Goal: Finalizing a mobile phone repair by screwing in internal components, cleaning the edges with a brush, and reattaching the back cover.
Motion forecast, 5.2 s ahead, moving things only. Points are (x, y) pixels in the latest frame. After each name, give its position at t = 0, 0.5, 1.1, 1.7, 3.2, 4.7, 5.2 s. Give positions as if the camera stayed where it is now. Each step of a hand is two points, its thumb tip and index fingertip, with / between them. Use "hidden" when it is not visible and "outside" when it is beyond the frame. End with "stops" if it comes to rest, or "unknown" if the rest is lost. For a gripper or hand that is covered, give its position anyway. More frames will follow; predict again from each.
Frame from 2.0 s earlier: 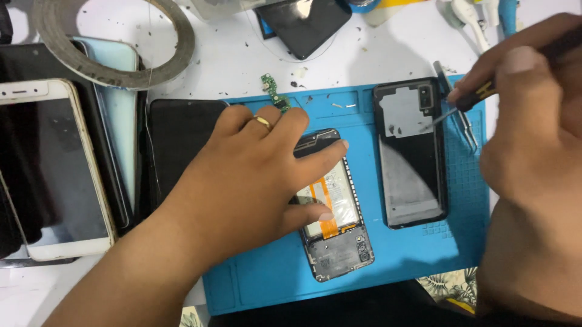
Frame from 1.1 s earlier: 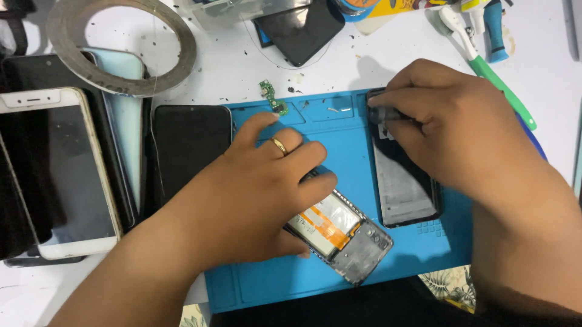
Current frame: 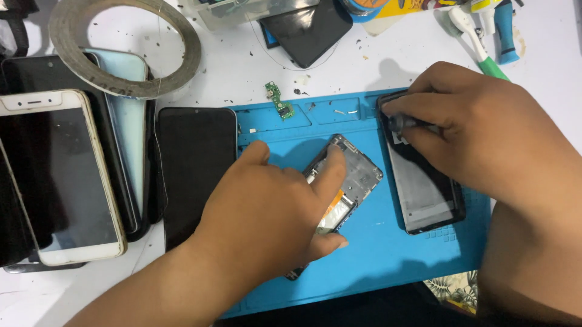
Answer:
opened phone with exposed battery: (327, 205) (338, 218) (332, 220) (331, 218) (324, 216) (323, 214) (327, 211)
black and yellow screwdriver: (411, 123) (411, 126) (388, 131) (414, 120) (364, 191) (468, 137) (425, 134)
left hand: (333, 246)/(334, 155) (341, 230)/(320, 155) (336, 222)/(332, 167) (330, 232)/(328, 166) (318, 229)/(333, 165) (313, 230)/(340, 161) (318, 227)/(345, 174)
right hand: (410, 132)/(388, 108) (409, 133)/(387, 108) (399, 134)/(402, 114) (413, 123)/(398, 108) (377, 197)/(367, 185) (470, 138)/(414, 121) (395, 136)/(387, 141)

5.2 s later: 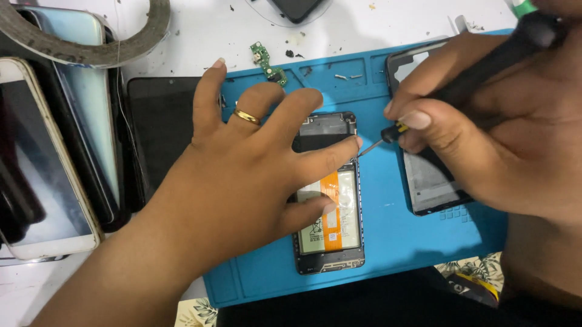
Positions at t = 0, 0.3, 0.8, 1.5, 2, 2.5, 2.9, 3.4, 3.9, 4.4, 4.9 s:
black and yellow screwdriver: (450, 94) (447, 96) (437, 106) (449, 115) (401, 163) (384, 160) (377, 159) (436, 181) (417, 191) (418, 165) (402, 175)
left hand: (318, 210)/(348, 149) (318, 208)/(348, 151) (320, 209)/(350, 149) (317, 194)/(326, 162) (317, 200)/(326, 158) (324, 204)/(350, 148) (325, 203)/(350, 145) (327, 208)/(350, 145) stops
right hand: (410, 97)/(399, 107) (392, 106)/(396, 117) (401, 134)/(438, 107) (401, 146)/(444, 30) (383, 169)/(380, 137) (372, 157)/(363, 140) (413, 172)/(405, 123) (425, 212)/(366, 170) (420, 193)/(371, 146) (392, 209)/(370, 151) (386, 223)/(370, 200)

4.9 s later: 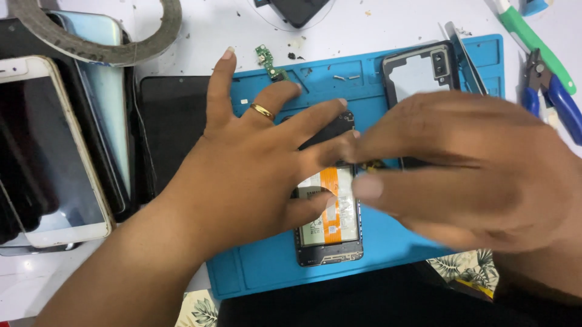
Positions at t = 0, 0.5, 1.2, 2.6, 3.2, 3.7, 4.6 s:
opened phone with exposed battery: (326, 187) (327, 186) (329, 187) (334, 186) (337, 184) (333, 185) (344, 201)
black and yellow screwdriver: (396, 164) (405, 167) (386, 160) outside (493, 51) (461, 50) (426, 80)
left hand: (328, 202)/(351, 138) (321, 200)/(341, 146) (322, 195)/(338, 156) (329, 212)/(354, 157) (337, 198)/(349, 144) (330, 188)/(320, 138) (319, 224)/(298, 161)
right hand: (382, 211)/(366, 186) (406, 215)/(376, 185) (401, 162)/(371, 179) outside/(565, 18) (466, 64)/(486, 48) (448, 58)/(470, 57) (416, 89)/(424, 72)

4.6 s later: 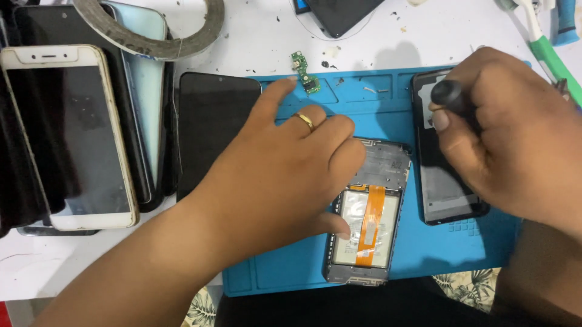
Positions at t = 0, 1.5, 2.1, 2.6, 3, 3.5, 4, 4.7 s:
black and yellow screwdriver: (457, 100) (352, 201) (371, 212) (440, 150) (433, 147) (429, 172) (425, 197) (402, 199)
left hand: (338, 232)/(327, 168) (330, 233)/(288, 206) (328, 231)/(290, 202) (328, 230)/(300, 192) (329, 231)/(299, 193) (327, 229)/(303, 188) (328, 229)/(303, 191) (326, 217)/(291, 192)
right hand: (447, 108)/(456, 92) (358, 180)/(350, 173) (384, 187)/(350, 172) (432, 153)/(418, 125) (410, 161)/(408, 115) (407, 189)/(391, 142) (406, 228)/(419, 180) (393, 209)/(369, 176)

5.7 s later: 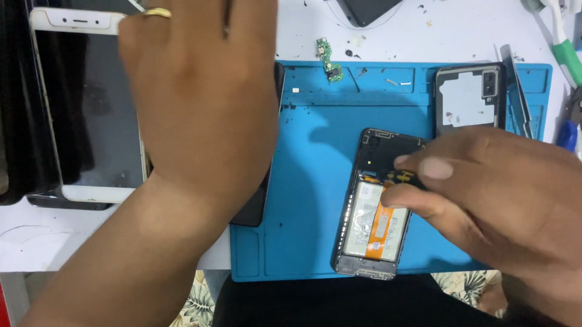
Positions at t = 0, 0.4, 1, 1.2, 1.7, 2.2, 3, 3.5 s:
black and yellow screwdriver: (414, 180) (406, 180) (415, 170) (406, 168) (573, 70) (530, 70) (575, 61) (565, 62)
metal tweezers: (517, 93) (517, 93) (517, 93) (517, 93) (517, 93) (523, 91) (532, 89) (515, 74)
left hand: (185, 51)/outside (218, 37)/(272, 24) (307, 88)/(318, 100) (328, 102)/(333, 110) (353, 221)/(387, 174) (360, 175)/(341, 180) (347, 218)/(361, 175) (337, 228)/(362, 179)
right hand: (399, 213)/(425, 163) (417, 219)/(421, 167) (403, 207)/(413, 186) (407, 191)/(433, 140) (527, 72)/(535, 60) (509, 79)/(512, 52) (536, 60)/(548, 49) (519, 75)/(557, 82)

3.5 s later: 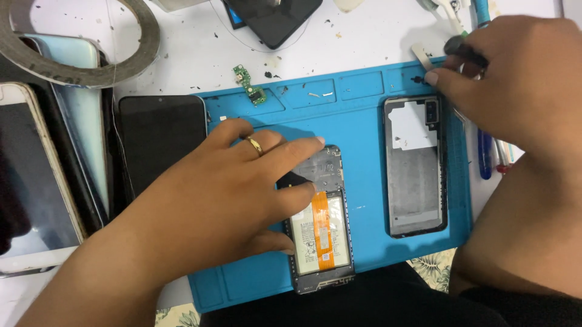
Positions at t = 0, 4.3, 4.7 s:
opened phone with exposed battery: (317, 219) (300, 199) (299, 201)
black and yellow screwdriver: (468, 54) (482, 40) (482, 34)
metal tweezers: (431, 70) (443, 89) (443, 89)
left hand: (284, 248)/(297, 198) (283, 242)/(306, 129) (289, 227)/(300, 116)
right hand: (433, 70)/(466, 72) (467, 49)/(474, 35) (456, 57)/(460, 43)

